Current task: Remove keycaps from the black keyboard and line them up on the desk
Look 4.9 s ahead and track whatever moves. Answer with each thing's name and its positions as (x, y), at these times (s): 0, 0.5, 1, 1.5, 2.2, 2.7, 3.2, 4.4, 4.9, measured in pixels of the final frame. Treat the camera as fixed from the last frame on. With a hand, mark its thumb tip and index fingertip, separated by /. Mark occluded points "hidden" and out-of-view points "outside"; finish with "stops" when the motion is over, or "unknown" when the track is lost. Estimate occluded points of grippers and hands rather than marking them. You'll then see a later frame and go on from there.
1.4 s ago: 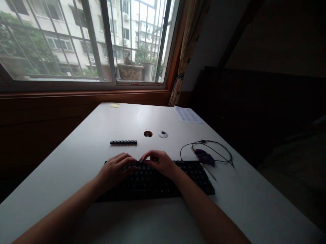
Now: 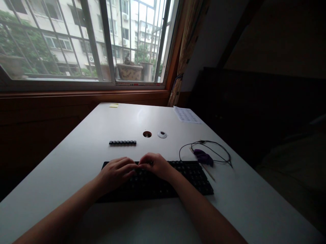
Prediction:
black keycap: (137, 163) (136, 164) (135, 164) (141, 145) (138, 143) stops
left hand: (134, 171)/(138, 168) (132, 168)/(134, 165) (133, 167)/(134, 164) (132, 165)/(133, 167) (132, 166)/(132, 168) (132, 166)/(132, 169) (131, 166)/(132, 169) stops
right hand: (139, 167)/(139, 165) (140, 166)/(138, 163) (139, 169)/(137, 164) (144, 148)/(143, 145) (140, 145)/(140, 142) (140, 145)/(139, 142) (139, 145)/(139, 142) (137, 146)/(136, 142) (136, 146)/(136, 142)

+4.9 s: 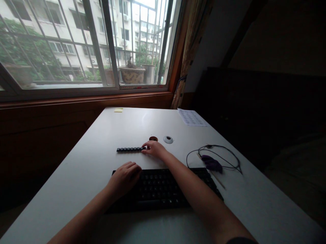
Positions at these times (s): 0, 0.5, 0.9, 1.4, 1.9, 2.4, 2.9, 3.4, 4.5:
right hand: (143, 151)/(142, 147) (143, 151)/(142, 147) (143, 151)/(142, 147) (143, 152)/(143, 147) (144, 152)/(143, 147) (144, 151)/(143, 147) (145, 149)/(146, 145) (166, 146)/(163, 156) (159, 161)/(161, 166)

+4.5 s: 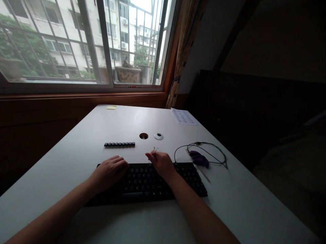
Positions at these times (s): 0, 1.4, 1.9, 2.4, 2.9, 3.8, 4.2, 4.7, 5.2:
wire keycap puller: (154, 155) (146, 161) (145, 161) (148, 157) (148, 156) (145, 159) hidden hidden hidden
left hand: (127, 168)/(127, 170) (128, 174)/(130, 166) (128, 172)/(129, 169) (127, 171)/(133, 167) (127, 168)/(129, 167) (127, 168)/(125, 165) (126, 168)/(127, 166) (129, 173)/(128, 171) (129, 174)/(131, 164)
right hand: (146, 155)/(149, 161) (140, 161)/(135, 163) (139, 161)/(134, 165) (148, 152)/(143, 157) (149, 151)/(145, 157) (142, 159)/(140, 163) (138, 167)/(137, 167) (134, 175)/(133, 169) (136, 171)/(134, 166)

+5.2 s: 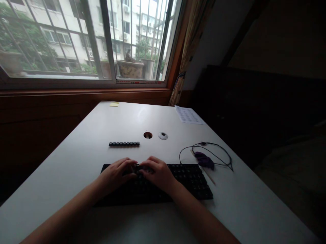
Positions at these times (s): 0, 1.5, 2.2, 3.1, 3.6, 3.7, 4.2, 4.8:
black keycap: (138, 167) (143, 142) stops
left hand: (134, 174)/(137, 165) (133, 171)/(135, 173) stops
right hand: (141, 172)/(140, 167) (143, 145)/(141, 143) stops

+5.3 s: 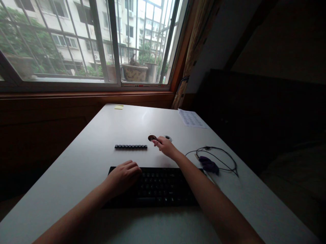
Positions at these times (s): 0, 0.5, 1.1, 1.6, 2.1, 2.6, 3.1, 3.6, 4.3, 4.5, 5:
wire keycap puller: (157, 140) (171, 160) (170, 161) (172, 159) (172, 159) (172, 159) (172, 159) (174, 158) stops
left hand: (139, 174)/(141, 175) (139, 174)/(140, 175) (139, 173)/(139, 175) (140, 171)/(140, 173) (126, 166)/(131, 163) (105, 162)/(110, 160) (109, 168)/(112, 168) (110, 166)/(112, 166) (157, 173)/(162, 162) (164, 170)/(164, 163) (165, 171)/(165, 165)
right hand: (153, 141)/(155, 146) (170, 154)/(171, 164) (164, 160)/(166, 167) (167, 158)/(173, 167) (166, 158)/(172, 167) (166, 158)/(172, 167) (167, 157)/(173, 166) (169, 156)/(174, 166) (173, 155)/(174, 168) stops

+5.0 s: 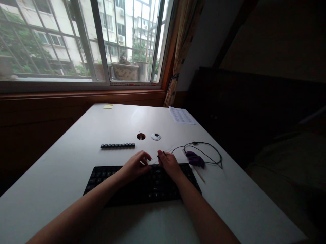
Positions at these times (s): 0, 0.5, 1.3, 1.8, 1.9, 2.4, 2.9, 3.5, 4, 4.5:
black keycap: (148, 163) (137, 147) (137, 147) (138, 147) (138, 147) (140, 146) (142, 147) (143, 146) (141, 144) (139, 144)
wire keycap puller: (161, 155) (164, 153) (152, 147) (143, 141) (143, 141) (144, 140) (146, 140) (148, 141) (143, 140) (143, 140)
left hand: (151, 167)/(151, 162) (136, 158)/(138, 157) (138, 160)/(137, 161) (139, 162)/(140, 163) (140, 165)/(143, 165) (111, 165)/(116, 164) (99, 161)/(103, 161) stops
right hand: (159, 151)/(160, 164) (165, 148)/(164, 160) (153, 148)/(149, 148) (138, 145)/(140, 145) (138, 146)/(139, 146) (142, 145)/(141, 144) (145, 146)/(142, 146) (143, 148)/(143, 145) (141, 146)/(140, 145) (140, 147)/(139, 144)

